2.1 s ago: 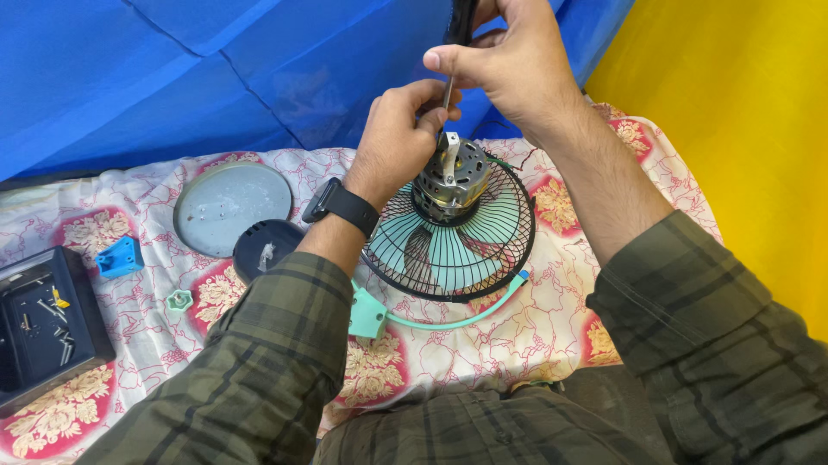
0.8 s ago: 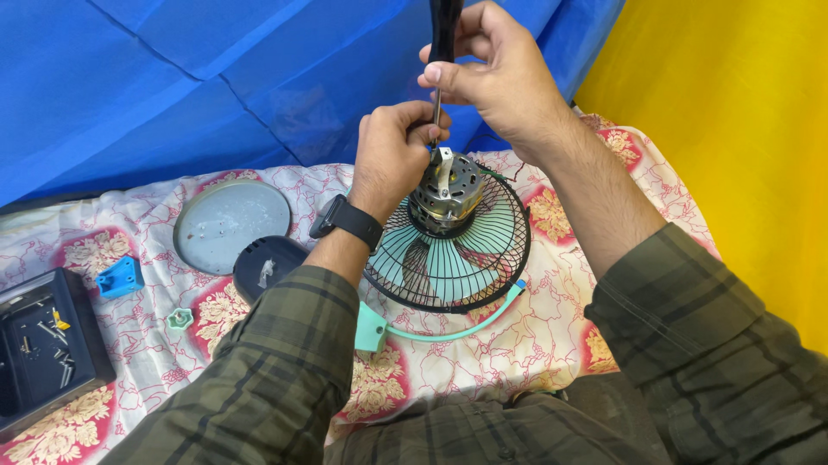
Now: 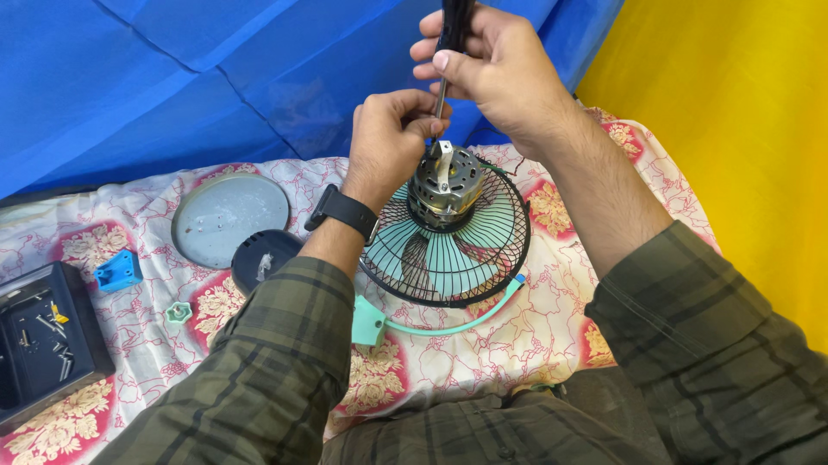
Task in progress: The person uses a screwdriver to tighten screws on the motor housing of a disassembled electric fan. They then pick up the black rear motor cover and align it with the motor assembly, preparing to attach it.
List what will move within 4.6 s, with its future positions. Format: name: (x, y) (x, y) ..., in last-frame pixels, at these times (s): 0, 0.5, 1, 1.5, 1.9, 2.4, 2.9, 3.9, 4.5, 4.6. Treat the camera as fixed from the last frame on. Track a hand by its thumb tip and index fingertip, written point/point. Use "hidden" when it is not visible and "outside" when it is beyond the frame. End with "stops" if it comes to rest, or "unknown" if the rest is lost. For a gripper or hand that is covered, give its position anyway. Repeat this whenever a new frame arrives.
black-handled screwdriver: (452, 39) (459, 37) (463, 42) (453, 49) (455, 40) (474, 50) (460, 44) (453, 43) (462, 42) (459, 37)
left hand: (437, 122)/(444, 111) (437, 123)/(440, 112) (448, 126)/(436, 120) (443, 125)/(449, 119) (444, 127)/(441, 122) (456, 129)/(443, 124) (445, 120)/(449, 114) stops
right hand: (438, 55)/(430, 25) (446, 50)/(439, 24) (431, 49)/(441, 38) (418, 66)/(453, 36) (454, 45)/(442, 25) (425, 50)/(449, 53) (435, 56)/(463, 37) (459, 42)/(446, 25) (435, 47)/(429, 36) (446, 51)/(435, 41)

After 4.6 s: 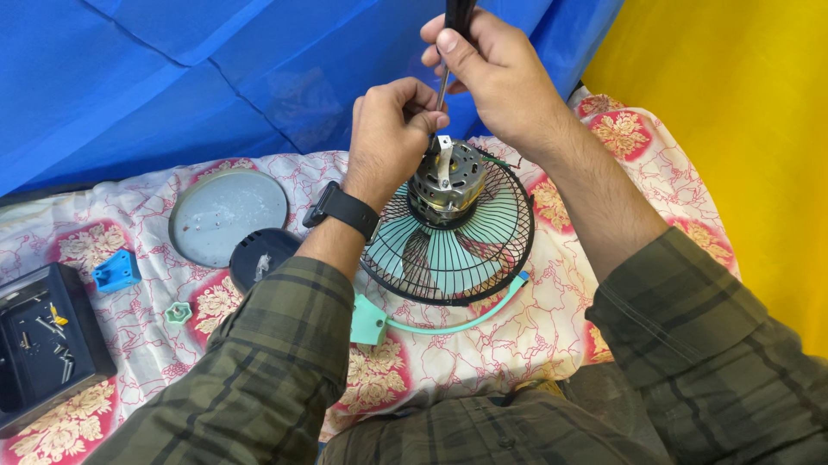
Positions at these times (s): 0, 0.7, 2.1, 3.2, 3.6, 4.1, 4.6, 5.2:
black-handled screwdriver: (455, 26) (450, 50) (457, 29) (452, 34) (444, 23) (455, 38) (463, 32) (433, 37)
right hand: (442, 41)/(430, 31) (419, 72)/(438, 34) (440, 39)/(428, 12) (429, 46)/(456, 35) (442, 39)/(429, 25) (443, 27)/(430, 15) (434, 33)/(437, 25) (419, 55)/(444, 34)

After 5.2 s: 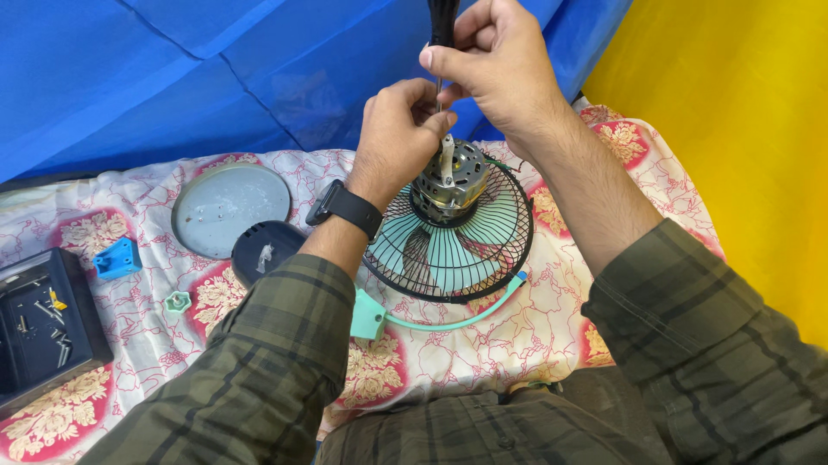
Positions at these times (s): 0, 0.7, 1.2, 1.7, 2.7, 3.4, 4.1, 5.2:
black-handled screwdriver: (442, 37) (452, 38) (478, 30) (476, 33) (467, 38) (470, 36) (473, 47) (469, 39)
left hand: (445, 113)/(439, 108) (430, 115)/(449, 95) (444, 113)/(449, 105) (445, 115)/(453, 107) (457, 118)/(458, 107) (457, 118)/(452, 104) (463, 116)/(455, 114) (464, 115)/(455, 111)
right hand: (428, 55)/(453, 35) (420, 58)/(447, 41) (460, 21)/(453, 15) (438, 59)/(470, 30) (467, 49)/(461, 21) (446, 44)/(443, 30) (437, 66)/(443, 53) (460, 91)/(453, 78)

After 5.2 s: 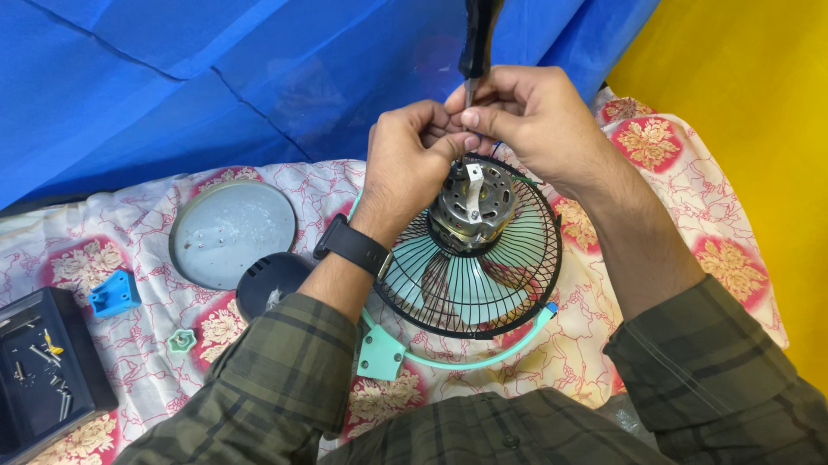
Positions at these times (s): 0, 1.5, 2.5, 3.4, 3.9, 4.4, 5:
left hand: (470, 139)/(460, 135) (477, 145)/(466, 133) (463, 149)/(460, 135) (444, 149)/(451, 137) (444, 155)/(455, 144) (446, 160)/(447, 151) (453, 155)/(450, 143)
right hand: (465, 117)/(458, 103) (461, 117)/(464, 105) (456, 121)/(454, 114) (450, 114)/(459, 98) (439, 92)/(460, 62) (445, 58)/(433, 43) (434, 80)/(451, 41)

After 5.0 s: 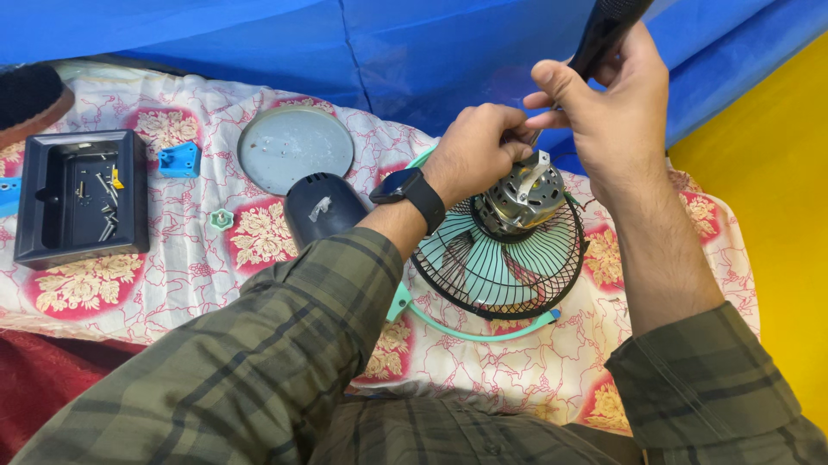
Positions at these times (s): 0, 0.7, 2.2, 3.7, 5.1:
black-handled screwdriver: (582, 62) (598, 48) (583, 64) (591, 58) (588, 74)
left hand: (524, 150)/(525, 139) (517, 149)/(524, 144) (519, 147)/(523, 141) (538, 128)/(543, 121) (546, 144)/(532, 133)
right hand: (546, 67)/(574, 38) (579, 47)/(585, 29) (568, 73)/(564, 54) (577, 67)/(571, 46) (581, 90)/(569, 65)

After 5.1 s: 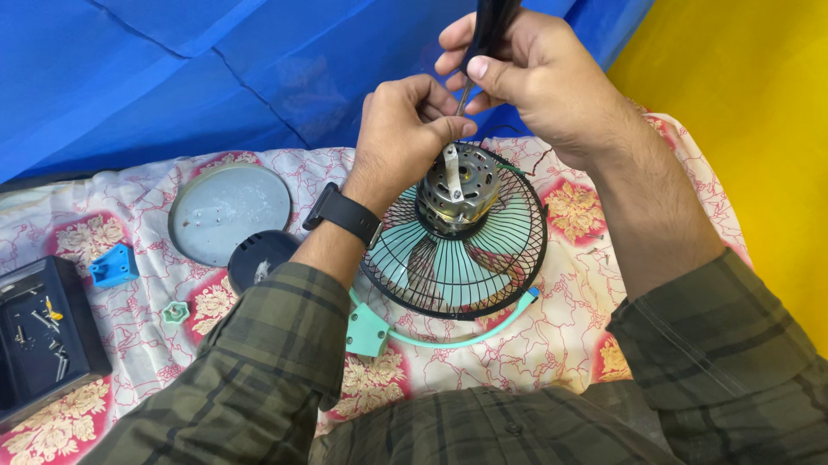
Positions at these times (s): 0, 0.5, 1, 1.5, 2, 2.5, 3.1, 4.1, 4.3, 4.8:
black-handled screwdriver: (477, 50) (487, 39) (487, 52) (478, 54) (480, 46) (470, 59) (480, 56) (468, 66) (462, 68) (482, 54)
left hand: (469, 126)/(452, 119) (463, 120)/(465, 114) (468, 137)/(457, 123) (457, 134)/(460, 121) (452, 145)/(452, 134) (450, 144)/(458, 136) (439, 151)/(442, 144) stops
right hand: (475, 68)/(457, 47) (475, 57)/(465, 29) (460, 73)/(484, 22) (471, 68)/(455, 43) (454, 59)/(461, 28) (454, 80)/(468, 49) (476, 68)/(452, 50) (454, 88)/(448, 57) (443, 94)/(448, 58) (478, 45)/(457, 29)

